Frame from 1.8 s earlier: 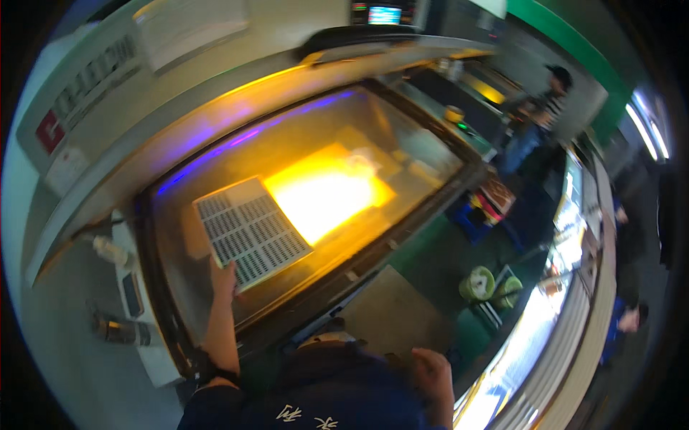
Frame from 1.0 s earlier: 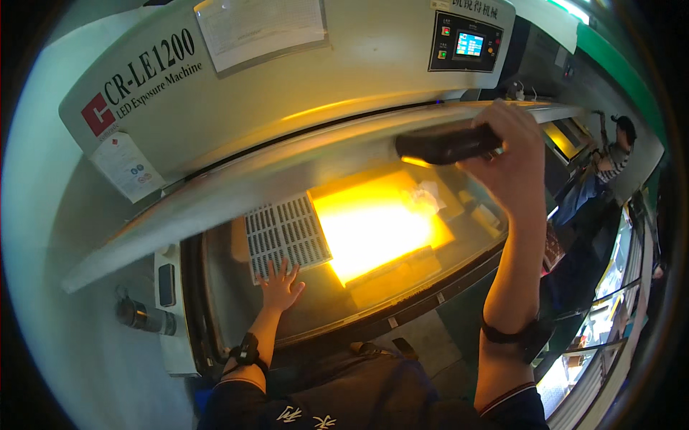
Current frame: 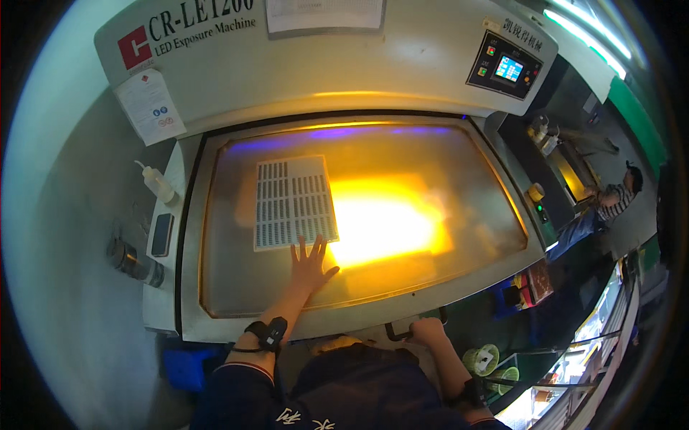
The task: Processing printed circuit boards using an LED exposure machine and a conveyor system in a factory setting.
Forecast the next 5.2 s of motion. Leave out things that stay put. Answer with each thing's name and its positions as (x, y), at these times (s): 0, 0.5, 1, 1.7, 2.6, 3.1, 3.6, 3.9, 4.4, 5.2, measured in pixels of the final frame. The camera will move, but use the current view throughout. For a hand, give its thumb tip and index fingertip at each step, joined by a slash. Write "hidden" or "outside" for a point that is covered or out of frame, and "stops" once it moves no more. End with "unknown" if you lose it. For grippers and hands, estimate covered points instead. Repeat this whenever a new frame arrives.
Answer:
exposure frame lid with black handle: (355, 215) (361, 212) (374, 210) stops
yellow tape-wrapped squeegee: hidden hidden hidden hidden (527, 328) (368, 299) (296, 198) (293, 148) (306, 209) (315, 207)
left hand: (337, 268)/(325, 240) (339, 268)/(324, 238) (379, 271)/(364, 241) unknown
right hand: (405, 343)/(418, 334) (409, 343)/(414, 335) (425, 320)/(421, 319) (408, 311)/(409, 309) (510, 367)/(511, 365) (417, 289)/(406, 280) (338, 198)/(324, 187) (327, 142)/(312, 131) (337, 222)/(330, 209) (364, 201)/(346, 195)

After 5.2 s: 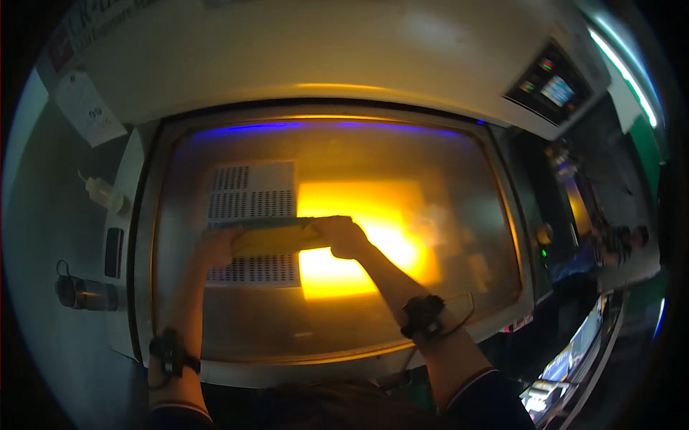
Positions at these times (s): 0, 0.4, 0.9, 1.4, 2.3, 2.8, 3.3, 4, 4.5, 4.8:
yellow tape-wrapped squeegee: (278, 235) (292, 130) (288, 268) (301, 316) (322, 333) (250, 242) (316, 235) (389, 339) (395, 344) (394, 335)
left hand: (239, 252)/(246, 227) (243, 138)/(252, 125) (242, 283)/(251, 266) (253, 355)/(263, 329) (272, 372)/(277, 345) (205, 266)/(207, 248) (256, 263)/(268, 240) (353, 376)/(357, 351) (367, 379)/(360, 359) (371, 379)/(358, 360)
right hand: (338, 239)/(317, 228) (331, 135)/(318, 119) (348, 271)/(329, 255) (470, 272)/(473, 257) (498, 287)/(509, 277) (391, 399)/(410, 385) (464, 361)/(483, 346) (524, 271)/(542, 260) (550, 167)/(556, 150) (547, 120)/(553, 107)

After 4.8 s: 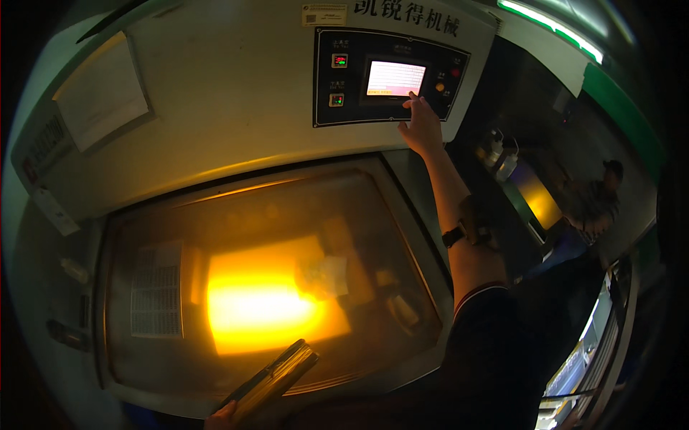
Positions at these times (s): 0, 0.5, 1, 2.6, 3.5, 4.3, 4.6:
exposure frame lid with black handle: hidden hidden hidden (223, 298) (94, 313) (260, 416) (260, 416)
yellow tape-wrapped squeegee: (269, 384) (263, 380) (270, 350) hidden hidden hidden hidden
gray circuit board: hidden hidden hidden (229, 297) (259, 323) (281, 330) (277, 375)
gray circuit board: hidden hidden hidden (151, 304) (151, 304) (151, 304) (180, 339)
left hand: (242, 419)/(231, 400) (240, 417)/(231, 399) (244, 391)/(235, 370) (189, 418)/(192, 403) unknown
right hand: (406, 123)/(409, 104) (399, 123)/(404, 107) (315, 234)/(307, 202) (263, 416)/(278, 406) (305, 344)/(308, 325) (332, 354)/(340, 347) (330, 415)/(336, 411)

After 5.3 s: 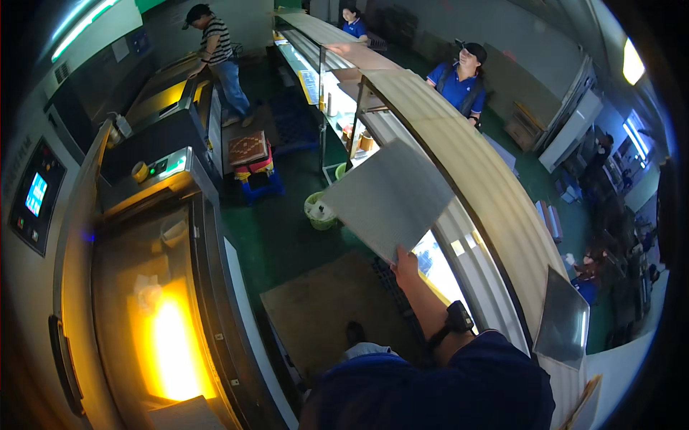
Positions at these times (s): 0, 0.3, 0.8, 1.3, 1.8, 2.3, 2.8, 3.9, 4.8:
exposure frame lid with black handle: (73, 290) (73, 290) (73, 290) (73, 290) (73, 290) (73, 290) (73, 290) (104, 406) (164, 364)
gray circuit board: (388, 200) (399, 170) (404, 167) stops
gray circuit board: (185, 416) (184, 405) (276, 312) (454, 337) (473, 319) (478, 347) (478, 347) hidden hidden
dark glossy circuit board: (563, 319) (563, 319) (563, 319) (563, 319) (562, 336) (491, 330) (213, 385) (177, 427) outside
left hand: outside outside (260, 390)/(253, 377) (392, 360)/(396, 347) (521, 380)/(538, 361) (447, 351)/(447, 321) (222, 416)/(216, 409) outside (212, 424)/(200, 425)
right hand: (399, 245)/(399, 248) (401, 212)/(399, 212) (371, 312)/(359, 315) (469, 369)/(455, 368) (516, 387)/(505, 376) (496, 379)/(483, 377) (390, 394)/(381, 380) (79, 361)/(59, 352) (269, 354)/(264, 347)

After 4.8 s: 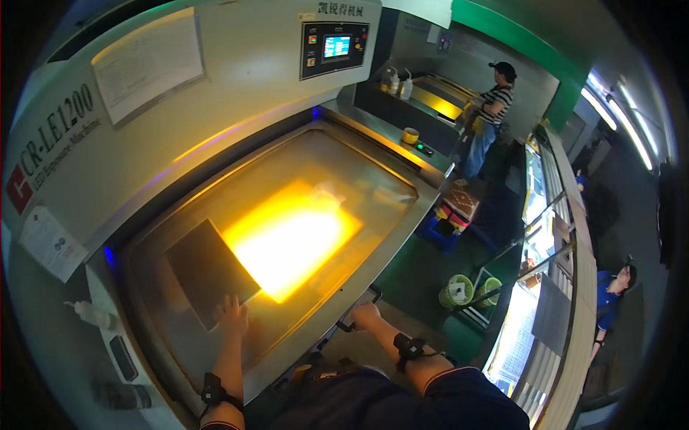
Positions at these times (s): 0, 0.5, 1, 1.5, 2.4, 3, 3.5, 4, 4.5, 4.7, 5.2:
yellow tape-wrapped squeegee: hidden hidden hidden hidden (379, 312) (231, 284) (191, 234) (287, 341) (195, 231) (195, 217) (290, 329)
left hand: (253, 310)/(239, 298) (262, 322)/(241, 307) (327, 317)/(312, 303) (327, 319)/(310, 307) (349, 343)/(340, 328) (201, 315)/(200, 298) (167, 262)/(166, 245) (265, 386)/(255, 357) (176, 255)/(177, 241) (166, 237)/(168, 224) (262, 375)/(259, 348)
right hand: (359, 330)/(361, 323) (387, 345)/(394, 329) (389, 312)/(390, 310) (375, 291)/(370, 288) (392, 301)/(379, 302) (267, 261)/(249, 258) (229, 218)/(211, 213) (326, 318)/(306, 311) (234, 206)/(217, 204) (224, 195)/(207, 193) (329, 310)/(307, 301)

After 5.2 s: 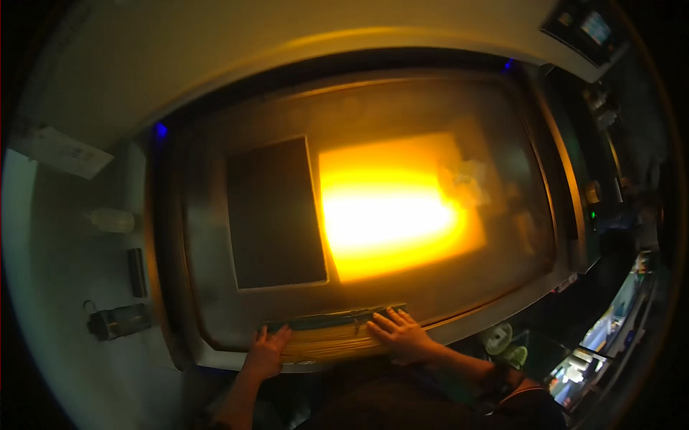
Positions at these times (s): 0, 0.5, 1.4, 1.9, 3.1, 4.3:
yellow tape-wrapped squeegee: (332, 335) (366, 297) (387, 287) (391, 310) (362, 317) (421, 277)
left hand: (275, 357)/(288, 330) (323, 350)/(326, 321) (345, 333)/(345, 306) (336, 342)/(338, 319) (303, 319)/(320, 302) (372, 381)/(369, 371)
right hand: (385, 344)/(369, 323) (504, 260)/(508, 235) (573, 209)/(585, 205) (550, 235)/(557, 222) (419, 337)/(430, 312) (446, 280)/(442, 264)

